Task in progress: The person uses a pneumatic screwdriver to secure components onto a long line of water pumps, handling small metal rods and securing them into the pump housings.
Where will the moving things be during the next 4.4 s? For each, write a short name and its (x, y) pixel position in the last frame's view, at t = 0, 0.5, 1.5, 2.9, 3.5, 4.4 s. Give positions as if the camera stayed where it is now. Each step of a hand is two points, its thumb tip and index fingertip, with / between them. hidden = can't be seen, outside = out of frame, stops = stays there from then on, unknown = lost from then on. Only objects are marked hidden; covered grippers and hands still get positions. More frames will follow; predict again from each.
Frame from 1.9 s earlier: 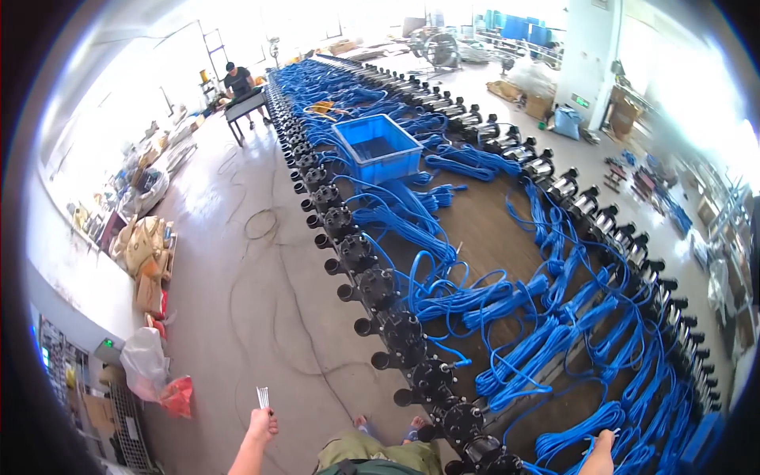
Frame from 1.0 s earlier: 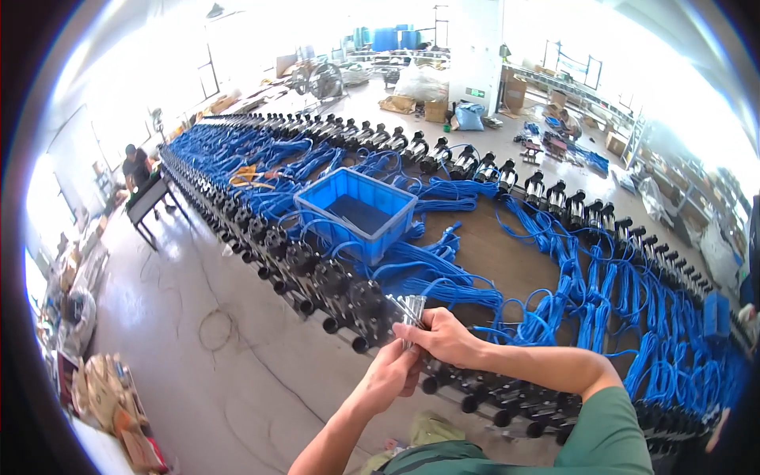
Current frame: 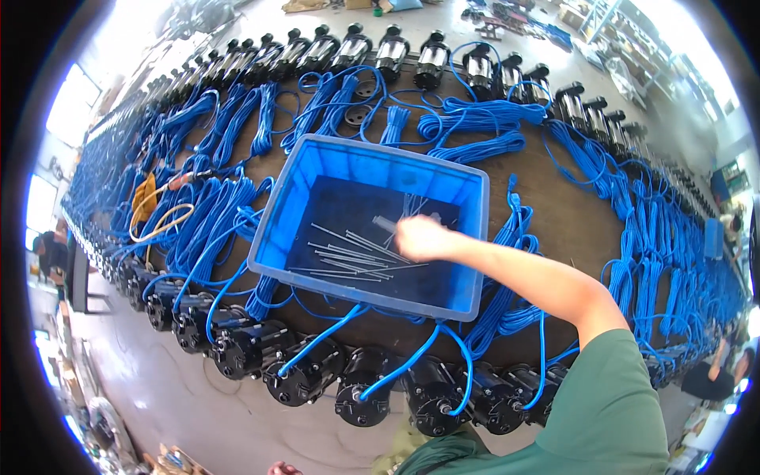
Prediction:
orange pneumatic screwdriver: (180, 182) (180, 182) (180, 182) (192, 173) (193, 169) hidden
right hand: (397, 242)/(409, 242) (430, 241)/(424, 241) outside (177, 186)/(183, 175) (182, 177)/(183, 155) unknown

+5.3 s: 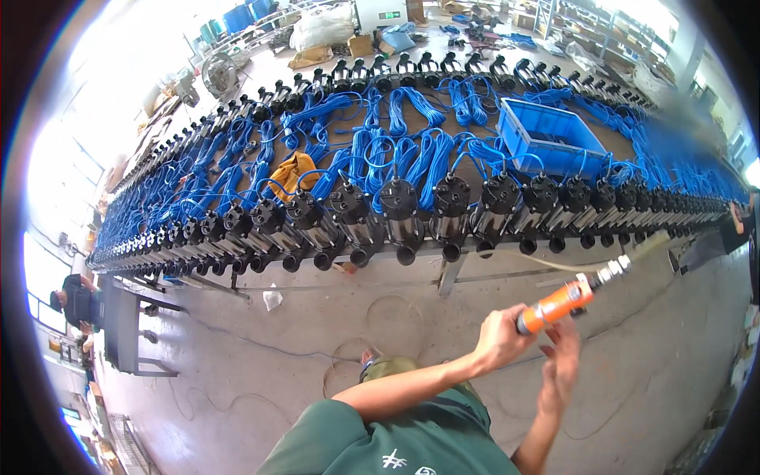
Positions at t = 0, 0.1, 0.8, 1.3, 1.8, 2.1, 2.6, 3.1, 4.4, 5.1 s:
orange pneumatic screwdriver: (556, 306) (563, 329) (504, 261) (460, 169) (421, 152) (362, 157) (354, 156) (374, 141) (465, 218) (472, 236)
black and steel water pump: (400, 214) (400, 214) (386, 232) (439, 241) (427, 241) (420, 242) (413, 250) hidden (405, 227) (402, 216)
left hand: (536, 331)/(529, 321) (530, 350)/(528, 328) (379, 234)/(351, 230) (396, 256)/(390, 245) (396, 249)/(393, 243) (398, 247)/(396, 242) (398, 248)/(395, 244) (387, 242)/(385, 241) (411, 228)/(415, 229) (393, 233)/(396, 234)
right hand: (563, 365)/(580, 327) (537, 336)/(547, 299) (470, 250)/(479, 230) (430, 166)/(433, 149) (407, 171)/(405, 154) (376, 189)/(371, 175) (372, 196)/(365, 184) (369, 186)/(358, 171) (413, 162)/(420, 155) (385, 140)/(403, 121)

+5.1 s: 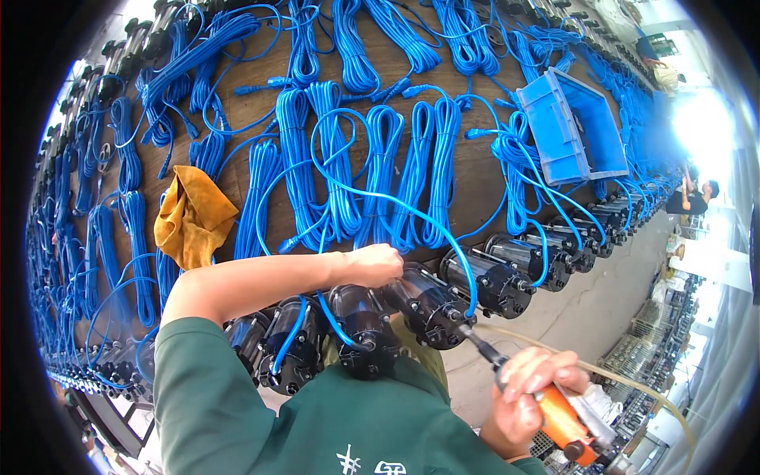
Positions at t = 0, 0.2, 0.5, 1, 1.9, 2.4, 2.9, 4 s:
orange pneumatic screwdriver: (556, 416) (511, 384) (475, 361) (480, 345) (599, 416) (566, 360) (537, 352) (537, 346)
black and steel water pump: (427, 308) (429, 307) (415, 304) (406, 324) (429, 263) (429, 267) (434, 272) (406, 276)
left hand: (387, 283)/(388, 279) (390, 283)/(388, 279) (391, 284)/(389, 278) (392, 269)/(391, 262) (438, 286)/(446, 283) (436, 287)/(443, 285) (438, 303)/(431, 300) (437, 302)/(382, 290)
right hand: (518, 391)/(562, 362) (465, 357)/(494, 335) (436, 333)/(446, 321) (435, 322)/(436, 311) (571, 398)/(592, 380) (524, 349)/(530, 330) (487, 350)/(489, 333) (488, 353)/(493, 344)

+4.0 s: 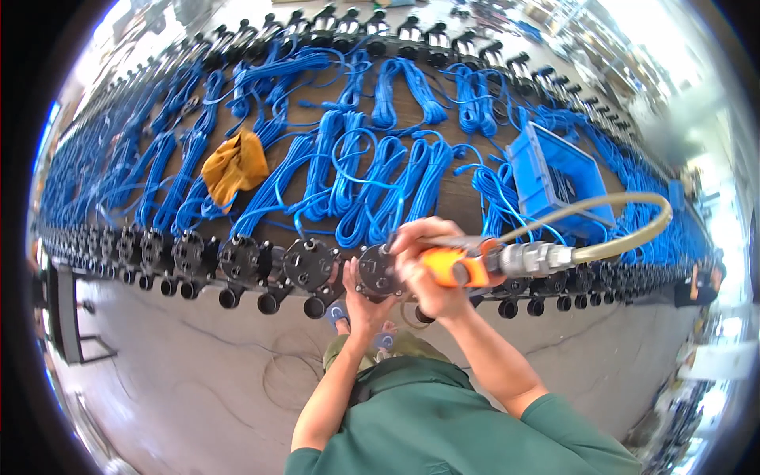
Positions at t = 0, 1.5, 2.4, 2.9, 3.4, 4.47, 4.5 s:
orange pneumatic screwdriver: (455, 266) (474, 295) (430, 222) (480, 260) (477, 279) (560, 305) (563, 307)
black and steel water pump: hidden (402, 274) (432, 272) (430, 282) (424, 285) (427, 271) (427, 268)
left hand: (396, 292)/(351, 261) (405, 298)/(365, 255) (406, 307)/(399, 295) (414, 295)/(412, 287) (415, 297)/(413, 292) (389, 281)/(391, 262) (385, 280)/(386, 261)
right hand: (404, 261)/(403, 231) (430, 286)/(432, 251) (403, 230)/(401, 217) (439, 263)/(438, 237) (445, 285)/(442, 265) (518, 301)/(532, 271) (522, 305)/(536, 275)

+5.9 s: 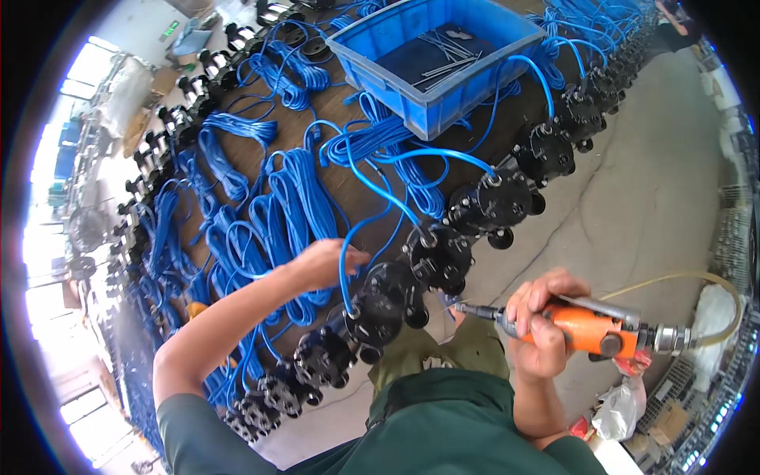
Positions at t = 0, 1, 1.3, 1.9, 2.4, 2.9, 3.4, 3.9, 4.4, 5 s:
orange pneumatic screwdriver: (579, 330) (398, 304) (367, 367) (338, 354) (338, 408) (484, 353) (445, 346) (423, 300) (410, 306) (409, 324)
black and steel water pump: (384, 303) (395, 303) (391, 301) (382, 297) (279, 345) (394, 276) (391, 277) (389, 278) (384, 274) (390, 284)
left hand: (353, 273)/(365, 259) (383, 274)/(389, 271) (374, 290)/(374, 287) (374, 291)/(371, 289) (298, 260)/(293, 259) (422, 281)/(422, 275) (418, 279)/(420, 277) (422, 291)/(426, 287) (415, 288)/(419, 284) (419, 276)/(419, 273)
right hand: (536, 322)/(554, 280) (367, 286)/(367, 259) (353, 344)/(351, 301) (318, 335)/(313, 319) (324, 370)/(307, 351) (442, 351)/(430, 325) (420, 343)/(393, 328) (397, 323)/(371, 314) (389, 331)/(365, 328) (397, 329)/(367, 314)

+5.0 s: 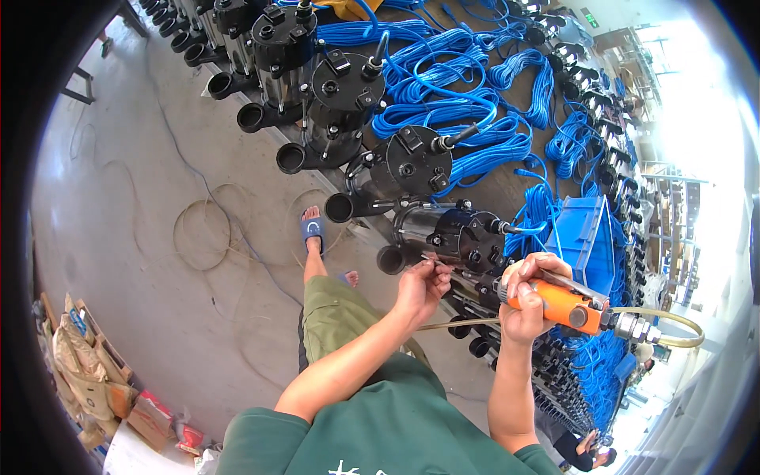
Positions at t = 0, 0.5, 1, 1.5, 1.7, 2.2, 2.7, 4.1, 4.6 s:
orange pneumatic screwdriver: (558, 304) (543, 296) (574, 315) (557, 250) (557, 239) (599, 313) (572, 247) (564, 338) (547, 311)
black and steel water pump: (449, 240) (445, 238) (426, 220) (435, 227) (445, 231) (402, 173) stops
black and steel water pump: (491, 283) (491, 283) (491, 283) (491, 283) (491, 283) (457, 237) (461, 243) (471, 277) (462, 274)
left hand: (430, 260)/(437, 261) (412, 259)/(412, 255) (418, 256)/(398, 197) (420, 258)/(401, 208) (421, 259)/(403, 207) (431, 261)/(413, 209) (437, 266)/(429, 205) (437, 270)/(440, 262) (430, 268)/(439, 263)
right hand: (522, 285)/(544, 260) (498, 275)/(515, 247) (554, 295)/(574, 281) (534, 230)/(545, 220) (531, 222)/(544, 208) (553, 285)/(578, 250) (526, 218)/(547, 181) (534, 314)/(562, 284) (520, 298)/(542, 277)

